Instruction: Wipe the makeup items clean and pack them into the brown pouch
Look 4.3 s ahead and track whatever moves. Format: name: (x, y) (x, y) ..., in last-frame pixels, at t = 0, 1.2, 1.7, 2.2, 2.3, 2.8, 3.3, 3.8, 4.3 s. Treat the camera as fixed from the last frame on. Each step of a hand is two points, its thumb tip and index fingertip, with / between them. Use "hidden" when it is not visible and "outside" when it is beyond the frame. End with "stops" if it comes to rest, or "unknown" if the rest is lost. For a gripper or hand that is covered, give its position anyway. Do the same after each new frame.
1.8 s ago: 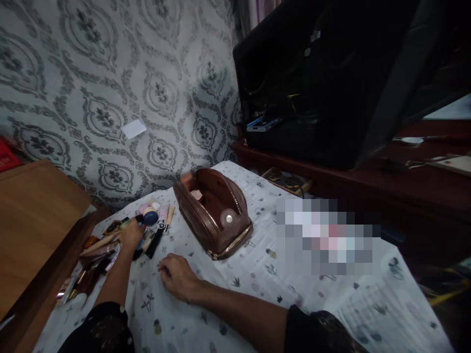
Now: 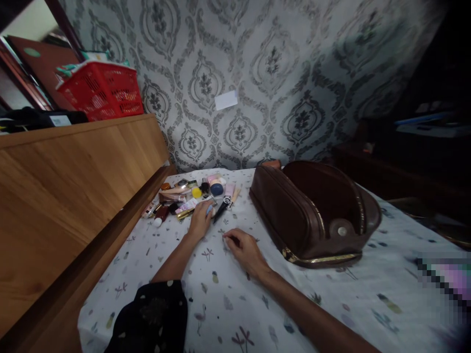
blue cleaning cloth: (210, 209) hidden hidden (217, 191) (216, 193) (194, 232) (203, 230) (211, 240) (213, 239)
cream tube with white cap: hidden hidden hidden (233, 177) (231, 176) (220, 214) (222, 239) (226, 236) (225, 233)
left hand: (211, 209)/(215, 202) (230, 182)/(227, 177) (228, 183)/(224, 178) (227, 183)/(229, 179) (224, 183)/(227, 179) (207, 223)/(209, 219) (206, 235)/(207, 222) (219, 247)/(216, 233) (221, 247)/(216, 232)
right hand: (228, 239)/(222, 240) (229, 241)/(222, 240) (230, 241)/(222, 240) (230, 239)/(223, 239) (231, 239)/(223, 238) (232, 227)/(233, 218) (227, 231)/(231, 233) (230, 228)/(231, 233) (224, 235)/(220, 226)

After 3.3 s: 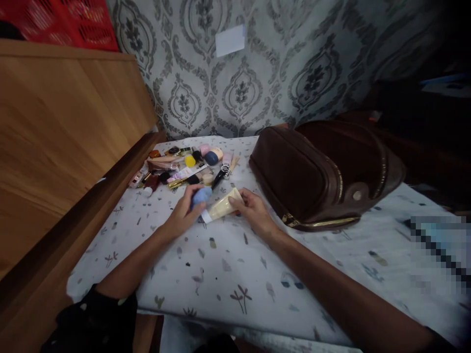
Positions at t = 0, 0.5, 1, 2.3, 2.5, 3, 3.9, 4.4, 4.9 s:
blue cleaning cloth: (200, 198) (209, 207) (212, 206) (198, 210) (199, 212) (193, 218) (199, 215) stops
cream tube with white cap: (222, 206) (226, 203) (226, 200) (222, 197) (223, 195) (217, 200) (223, 203) (225, 204) (221, 206)
left hand: (204, 202)/(204, 189) (218, 214)/(214, 201) (222, 214)/(215, 200) (206, 205)/(206, 189) (203, 201)/(206, 191) (198, 190)/(203, 201) (204, 200)/(205, 194) (208, 204)/(206, 190) (206, 209)/(203, 197)
right hand: (227, 198)/(230, 200) (233, 194)/(232, 200) (225, 202)/(220, 193) (229, 199)/(231, 194) (226, 203)/(226, 195) (223, 209)/(220, 194) (226, 201)/(219, 196) (229, 198)/(223, 207) (232, 200)/(225, 202)

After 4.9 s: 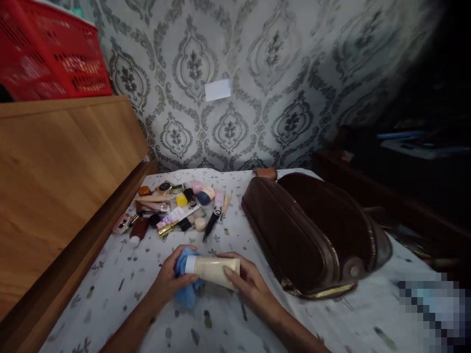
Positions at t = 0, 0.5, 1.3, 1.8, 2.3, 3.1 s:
blue cleaning cloth: (187, 281) (193, 281) (193, 271) (193, 270) (197, 276) (301, 221)
cream tube with white cap: (213, 270) (217, 269) (217, 259) (217, 257) (217, 258) (344, 188)
left hand: (197, 276)/(194, 253) (201, 267)/(200, 245) (196, 257)/(195, 250) (195, 256)/(191, 245) (200, 250)/(198, 243) (296, 180)/(284, 179)
right hand: (225, 269)/(218, 262) (227, 265)/(229, 263) (230, 261)/(226, 253) (228, 265)/(229, 243) (236, 260)/(228, 262) (422, 192)/(369, 198)

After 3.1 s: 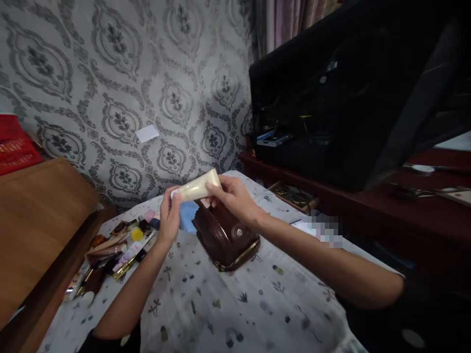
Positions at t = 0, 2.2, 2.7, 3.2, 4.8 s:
blue cleaning cloth: (188, 216) (188, 240) stops
cream tube with white cap: (197, 188) hidden hidden (207, 198) (208, 200)
left hand: (174, 192)/(180, 191) (208, 202)/(205, 197) stops

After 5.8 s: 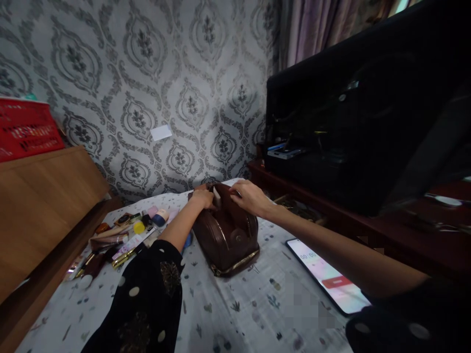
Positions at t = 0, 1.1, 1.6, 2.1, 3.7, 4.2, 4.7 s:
right hand: (233, 195)/(230, 194) (217, 221)/(219, 217) (218, 196)/(216, 191) (214, 193)/(210, 189) (217, 194)/(214, 192) (211, 178)/(212, 170) unknown

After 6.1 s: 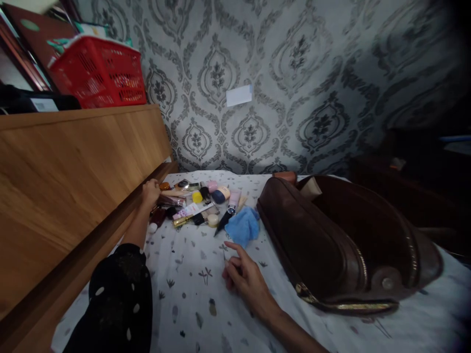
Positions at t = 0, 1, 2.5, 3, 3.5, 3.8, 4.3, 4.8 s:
blue cleaning cloth: (243, 227) (243, 227) (251, 262) (232, 247) (231, 251) (219, 260) (225, 261) (230, 256)
small pink bottle: (213, 186) (215, 184) hidden (237, 278) (249, 266) (245, 267) (248, 262) (251, 261)
left hand: (163, 184)/(160, 181) (217, 188)/(214, 184) (246, 261)/(253, 248) (231, 248)/(232, 252) (225, 266)/(234, 260) (223, 266)/(229, 257) (225, 267)/(229, 261) (224, 269)/(237, 265)
right hand: (225, 260)/(222, 245) (227, 268)/(220, 248) (234, 276)/(237, 261) (229, 285)/(236, 242) (233, 273)/(242, 252) (233, 276)/(239, 252) (234, 269)/(241, 244) (238, 267)/(240, 246)

